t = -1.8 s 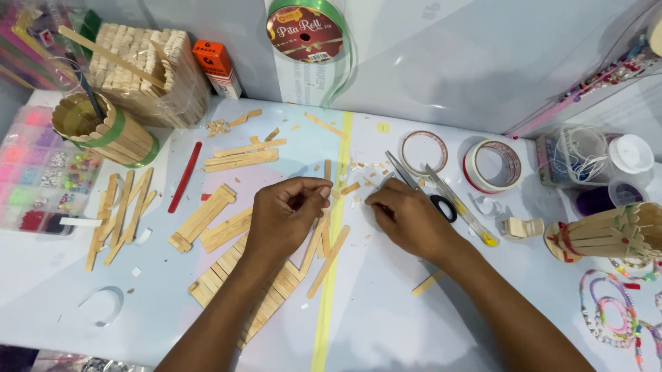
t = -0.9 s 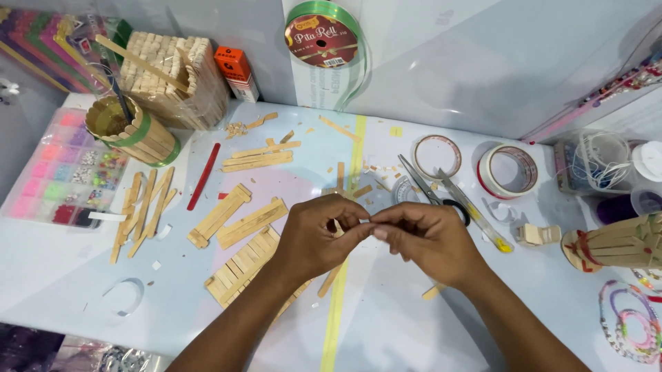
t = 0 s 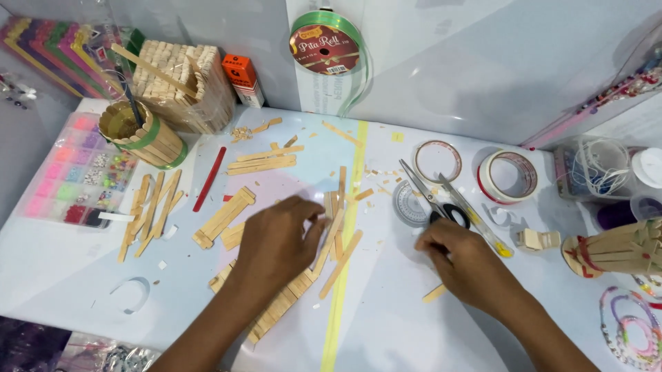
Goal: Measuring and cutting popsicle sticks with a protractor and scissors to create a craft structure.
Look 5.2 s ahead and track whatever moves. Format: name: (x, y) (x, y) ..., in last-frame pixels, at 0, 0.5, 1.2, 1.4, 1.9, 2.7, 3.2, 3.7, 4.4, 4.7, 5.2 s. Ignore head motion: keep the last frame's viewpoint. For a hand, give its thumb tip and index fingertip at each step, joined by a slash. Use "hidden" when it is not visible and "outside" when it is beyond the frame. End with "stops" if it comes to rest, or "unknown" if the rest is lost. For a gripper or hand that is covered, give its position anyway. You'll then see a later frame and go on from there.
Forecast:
wooden popsicle stick: (340, 265) (340, 265) (340, 265) (340, 265) (351, 257) (386, 209) (406, 206) (363, 207) (388, 216) (426, 241) (425, 238)
wooden popsicle stick: (328, 243) (332, 226) (329, 199) stops
left hand: (324, 222)/(321, 217) (319, 241)/(307, 253) (325, 213)/(316, 202) (337, 222)/(332, 213) (335, 221)/(337, 217) (352, 222)/(369, 229) (369, 235)/(386, 232) (361, 235)/(379, 237) (378, 248)/(390, 254) (413, 281)/(419, 290) (325, 210)/(306, 219)
right hand: (431, 249)/(422, 253) (455, 257)/(445, 255) (425, 240)/(420, 237) (388, 242)/(382, 238) (373, 242)/(373, 246) (428, 232)/(424, 230) (402, 172)/(393, 178) (394, 168)/(384, 177) (407, 252)/(407, 252) (411, 262)/(410, 268) (431, 239)/(416, 241)

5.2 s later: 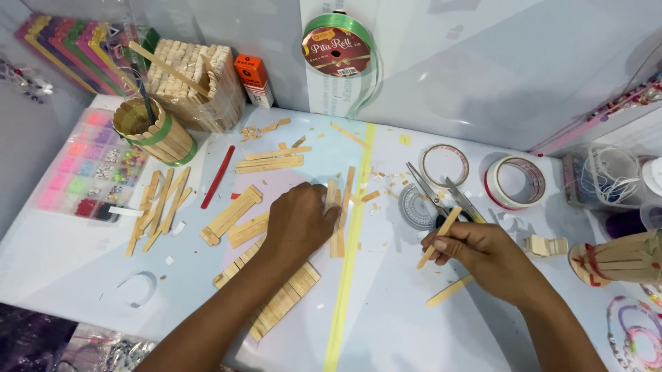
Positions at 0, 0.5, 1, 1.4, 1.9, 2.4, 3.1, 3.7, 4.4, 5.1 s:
wooden popsicle stick: (439, 238) (428, 235) (428, 236) (429, 238) (428, 241) (433, 239) (399, 256) (417, 246) (425, 235) (423, 233)
wooden popsicle stick: (331, 198) (334, 205) (339, 201) (346, 204) (343, 204) (338, 205) (328, 250) (393, 250) (402, 247) (401, 243)
left hand: (333, 210)/(313, 219) (327, 210)/(321, 195) (327, 216)/(322, 195) (331, 221)/(325, 195) (330, 220)/(326, 194) (327, 222)/(325, 196) (375, 240)/(382, 233) (397, 238)/(404, 229) (339, 224)/(325, 224) (337, 221)/(321, 224)
right hand: (438, 242)/(424, 244) (426, 240)/(424, 248) (426, 242)/(422, 248) (428, 244)/(424, 249) (426, 246)/(424, 251) (432, 245)/(428, 249) (398, 262)/(396, 265) (410, 252)/(412, 259) (417, 246)/(413, 253) (416, 243)/(415, 251)

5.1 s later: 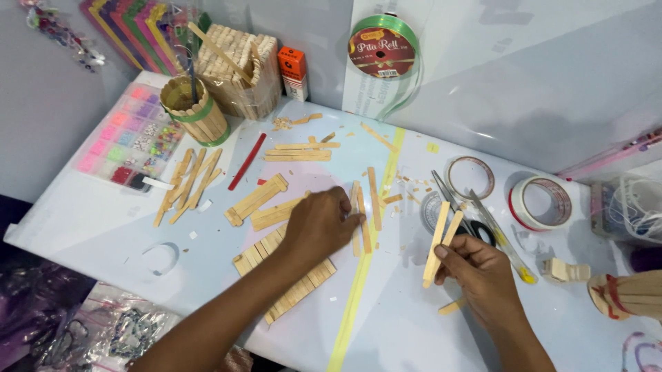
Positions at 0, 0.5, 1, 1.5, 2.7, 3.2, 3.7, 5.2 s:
wooden popsicle stick: (448, 240) (444, 238) (428, 251) (425, 269) (421, 267) (425, 270) (419, 248) (420, 246)
wooden popsicle stick: (435, 242) (433, 242) (418, 260) (415, 265) (422, 263) (425, 270) (419, 248) (420, 246)
left hand: (362, 218)/(345, 218) (417, 311)/(412, 299) (427, 247)/(419, 262) (428, 253)/(412, 269) (429, 255)/(423, 250) (423, 244)/(438, 246) (409, 239)/(423, 232) (414, 237)/(419, 251)
right hand: (438, 249)/(435, 257) (434, 249)/(434, 258) (424, 271)/(420, 274) (420, 274)/(418, 274) (425, 273)/(419, 270) (425, 278)/(421, 277) (426, 271)/(426, 254) (429, 265)/(435, 250)

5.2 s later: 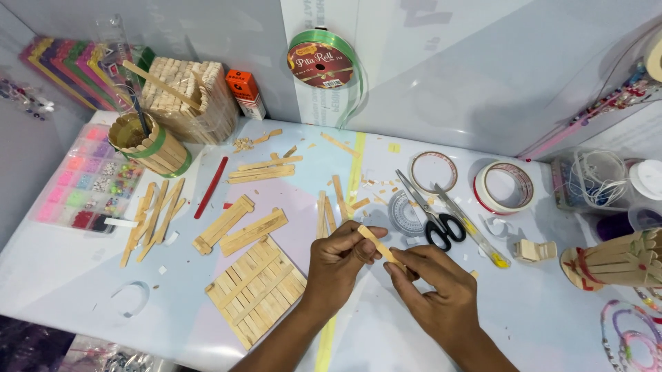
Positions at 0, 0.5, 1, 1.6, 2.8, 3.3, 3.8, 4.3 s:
wooden popsicle stick: (381, 248) (381, 249) (381, 242) (356, 220) (360, 196) (362, 202) stops
wooden popsicle stick: (381, 248) (381, 249) (381, 242) (356, 220) (360, 196) (362, 202) stops
left hand: (373, 241)/(382, 253) (374, 241)/(383, 254) (370, 232)/(375, 237) (330, 211)/(342, 211) (320, 195)/(319, 174) (327, 201)/(328, 188) (325, 200)/(328, 189) (326, 191)/(334, 170)
right hand: (391, 266)/(393, 250) (389, 267)/(393, 250) (390, 259)/(396, 242) (397, 232)/(387, 236) (409, 200)/(400, 205) (410, 205)/(400, 211) stops

